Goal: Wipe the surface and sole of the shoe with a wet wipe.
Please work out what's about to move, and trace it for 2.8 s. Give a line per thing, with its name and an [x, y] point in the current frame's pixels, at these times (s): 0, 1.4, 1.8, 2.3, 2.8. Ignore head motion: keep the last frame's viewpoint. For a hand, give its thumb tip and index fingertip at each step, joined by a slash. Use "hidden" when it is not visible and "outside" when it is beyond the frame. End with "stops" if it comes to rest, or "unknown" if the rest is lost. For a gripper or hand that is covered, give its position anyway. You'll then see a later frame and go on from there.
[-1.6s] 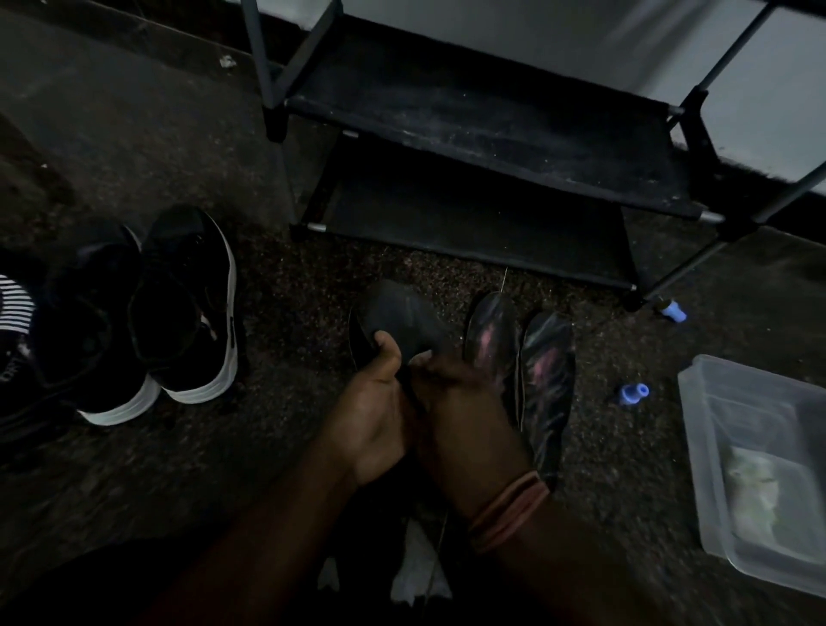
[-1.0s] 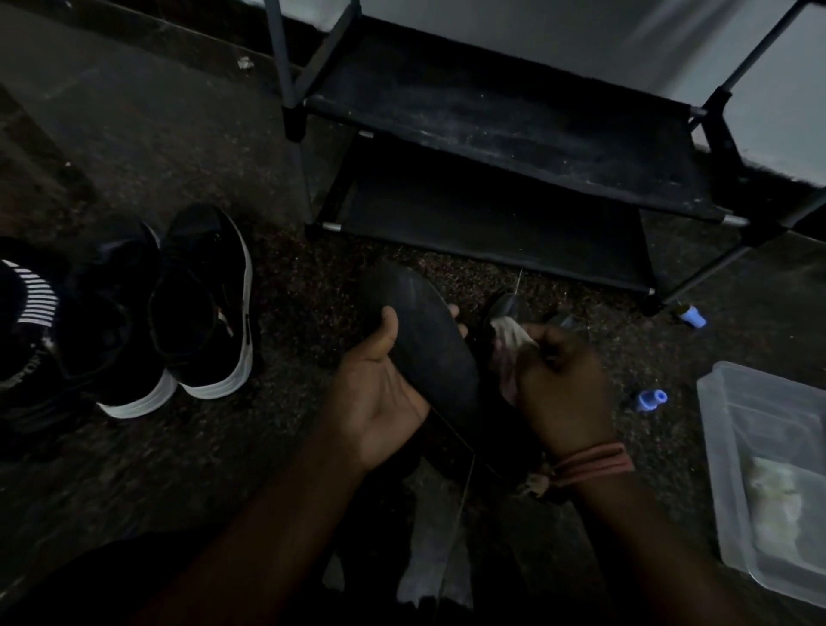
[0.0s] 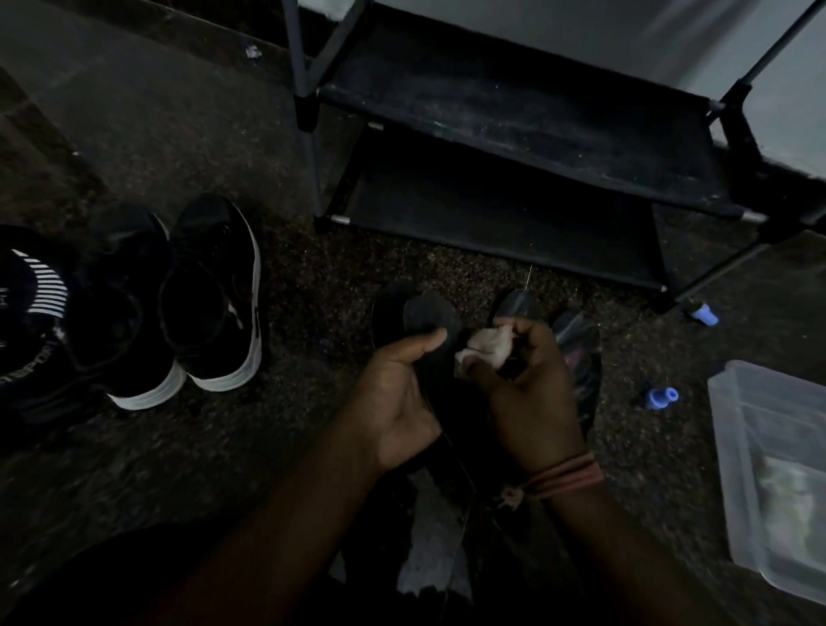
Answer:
plain black insole: [449, 381] [428, 355] [430, 348] [446, 353] [436, 336]
crumpled white wet wipe: [485, 348] [432, 376] [421, 378] [494, 351] [492, 326]
left hand: [449, 342]/[483, 343] [420, 322]/[471, 339] [417, 318]/[473, 339] [412, 314]/[460, 322] [390, 302]/[426, 286]
right hand: [465, 358]/[487, 333] [444, 383]/[429, 377] [433, 388]/[415, 383] [492, 383]/[482, 373] [500, 336]/[495, 326]

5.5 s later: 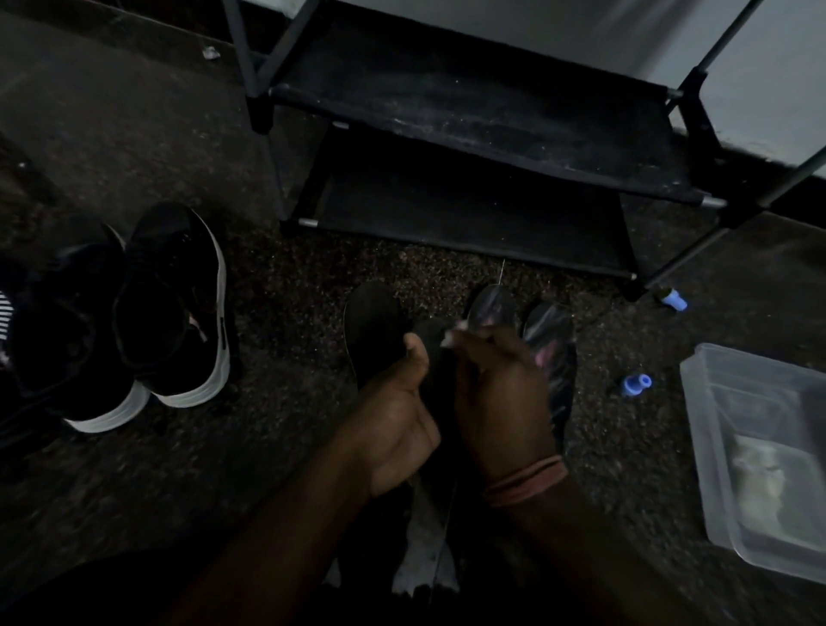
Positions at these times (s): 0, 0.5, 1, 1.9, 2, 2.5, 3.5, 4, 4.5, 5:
plain black insole: [441, 400] [420, 404] [430, 395] [398, 361] [402, 357] [407, 392] [448, 401] [409, 408] [428, 425] [400, 417]
crumpled white wet wipe: hidden hidden [440, 342] [390, 366] [395, 366] [395, 360] [469, 338] [443, 349] [417, 360] [435, 374]
left hand: [401, 344]/[436, 349] [407, 329]/[439, 347] [392, 328]/[450, 339] [359, 313]/[428, 322] [365, 314]/[429, 315] [401, 338]/[446, 336] [400, 333]/[443, 341] [364, 304]/[425, 322] [386, 326]/[457, 344] [352, 321]/[426, 340]

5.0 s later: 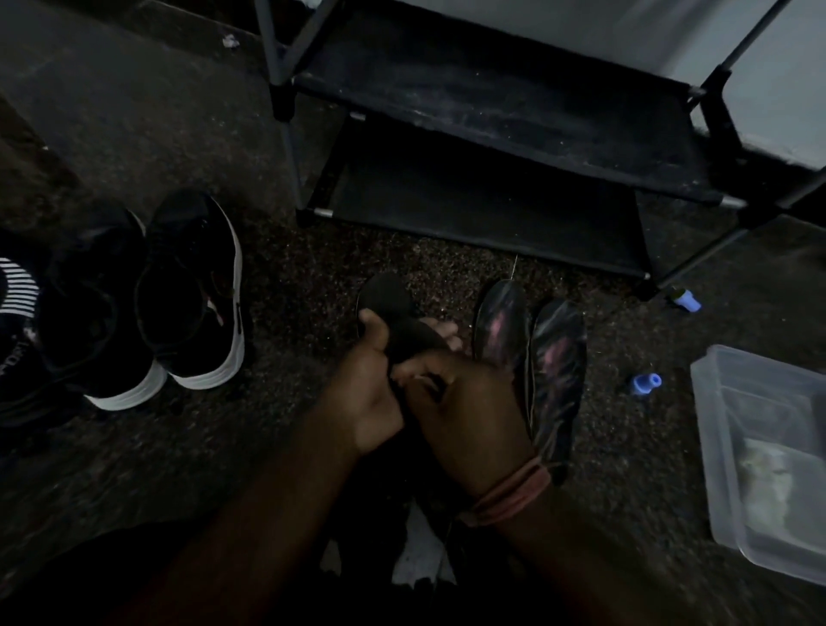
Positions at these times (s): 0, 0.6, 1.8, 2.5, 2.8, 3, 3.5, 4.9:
plain black insole: [410, 407] [424, 379] [448, 372] [461, 358] [429, 360] [386, 364] [323, 364] [291, 439]
crumpled white wet wipe: [447, 364] [465, 380] [482, 390] [485, 390] [456, 395] [423, 405] [439, 411] hidden
black insole with pink pattern: [501, 342] [501, 342] [501, 342] [501, 342] [501, 342] [501, 342] [501, 342] [377, 476]
left hand: [367, 310]/[438, 331] [346, 284]/[422, 298] [428, 340]/[468, 356] [391, 348]/[367, 343] [369, 324]/[372, 344] [382, 342]/[372, 342] [304, 346]/[294, 352] [353, 450]/[428, 465]
right hand: [411, 375]/[396, 370] [455, 359]/[453, 351] [475, 353]/[475, 378] [488, 379]/[490, 387] [454, 372]/[456, 371] [416, 381]/[411, 372] [433, 389]/[433, 393] [381, 565]/[401, 549]

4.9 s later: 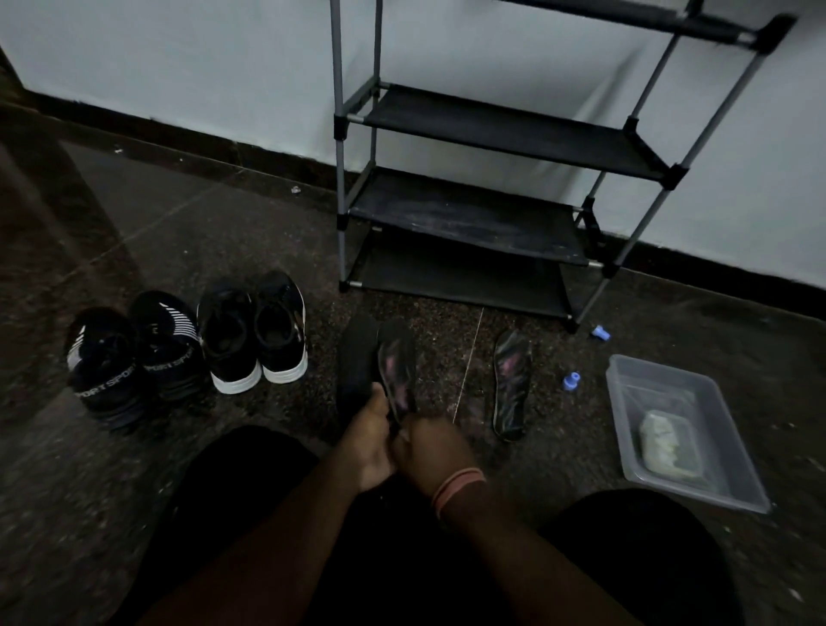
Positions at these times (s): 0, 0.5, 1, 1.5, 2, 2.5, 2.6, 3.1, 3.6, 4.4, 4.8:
crumpled white wet wipe: hidden [455, 402] [400, 433] [395, 453] [425, 412] [400, 430] [390, 446] [415, 413] [404, 432] [395, 450] [418, 402]
black insole with pink pattern: [398, 377] [417, 402] [409, 392] [416, 391] [417, 380] [403, 380] [400, 379] [402, 374] [384, 375] stops
left hand: [383, 387]/[424, 397] [389, 399]/[433, 409] [384, 402]/[434, 416] [391, 401]/[437, 416] [400, 400]/[442, 409] [386, 399]/[426, 404] [382, 398]/[422, 403] [390, 398]/[429, 403] [375, 395]/[415, 396] [378, 391]/[417, 391] [389, 397]/[431, 399]
right hand: [400, 433]/[410, 437] [459, 394]/[460, 383] [394, 463]/[377, 446] [404, 462]/[397, 467] [432, 420]/[432, 433] [408, 437]/[404, 448] [396, 455]/[392, 464] [423, 418]/[426, 433] [410, 442]/[411, 452] [401, 448]/[401, 460] [431, 409]/[426, 409]

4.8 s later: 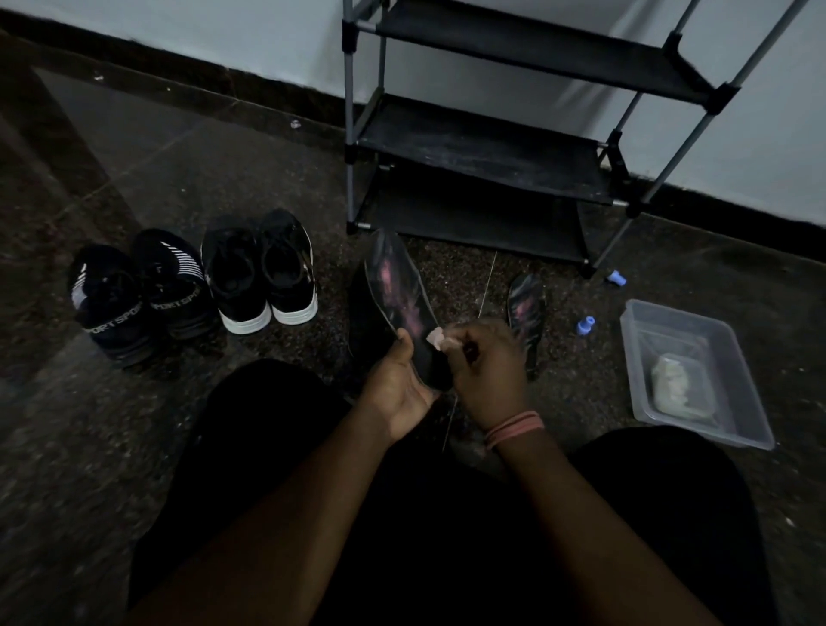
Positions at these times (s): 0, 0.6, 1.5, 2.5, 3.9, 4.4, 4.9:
crumpled white wet wipe: [438, 338] [423, 362] [436, 345] [427, 374] [424, 354] [429, 347] [449, 340]
black insole with pink pattern: [405, 311] [413, 306] [423, 303] [391, 325] [429, 313] [440, 314] [445, 327]
left hand: [406, 334]/[448, 337] [408, 338]/[448, 343] [427, 344]/[455, 347] [388, 319]/[446, 333] [392, 322]/[454, 334] [403, 323]/[457, 337] [409, 329]/[457, 340]
right hand: [451, 345]/[446, 344] [435, 364]/[429, 374] [444, 344]/[445, 359] [426, 376]/[427, 364] [429, 361]/[421, 364] [435, 353]/[430, 359] [458, 342]/[454, 352]

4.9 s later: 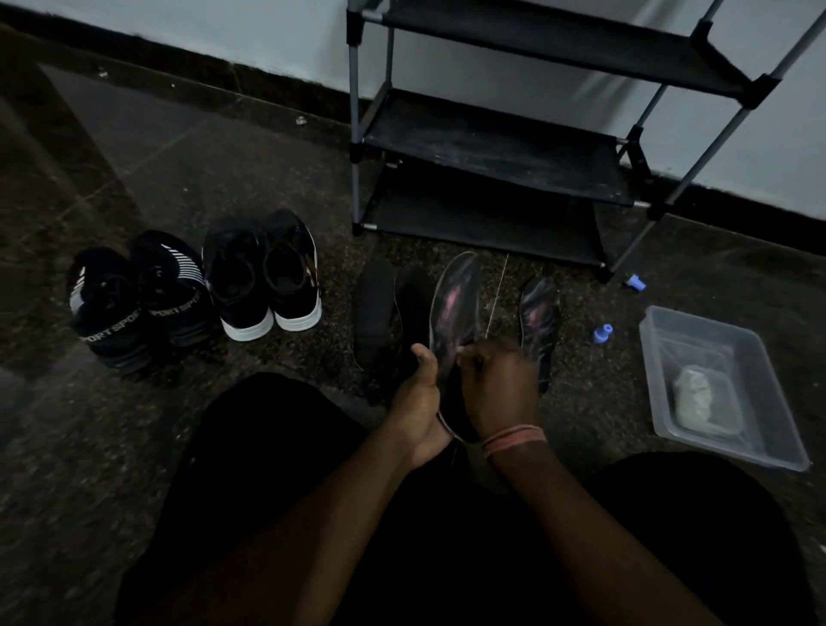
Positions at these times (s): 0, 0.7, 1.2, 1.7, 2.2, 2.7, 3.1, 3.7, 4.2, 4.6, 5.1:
crumpled white wet wipe: [460, 354] [453, 349] [452, 349] [451, 350] [462, 346] [475, 342] [485, 339] [454, 365] [444, 372] [417, 379] [419, 368]
black insole with pink pattern: [454, 338] [438, 326] [432, 318] [434, 320] [430, 320] [424, 319] [438, 350] [425, 335] [404, 344] [400, 338] [408, 328]
left hand: [417, 341]/[468, 352] [411, 341]/[464, 348] [414, 339]/[465, 353] [417, 344]/[467, 352] [413, 348]/[461, 356] [413, 350]/[459, 360] [435, 360]/[452, 354] [444, 397]/[460, 355] [416, 335]/[451, 341] [391, 335]/[445, 348] [395, 323]/[450, 331]
right hand: [468, 357]/[464, 367] [462, 355]/[458, 364] [434, 373]/[433, 383] [461, 352]/[459, 357] [445, 374]/[442, 385] [434, 380]/[431, 388] [495, 337]/[492, 337] [456, 365]/[456, 355] [457, 370]/[454, 370] [427, 383]/[423, 384] [425, 372]/[424, 374]

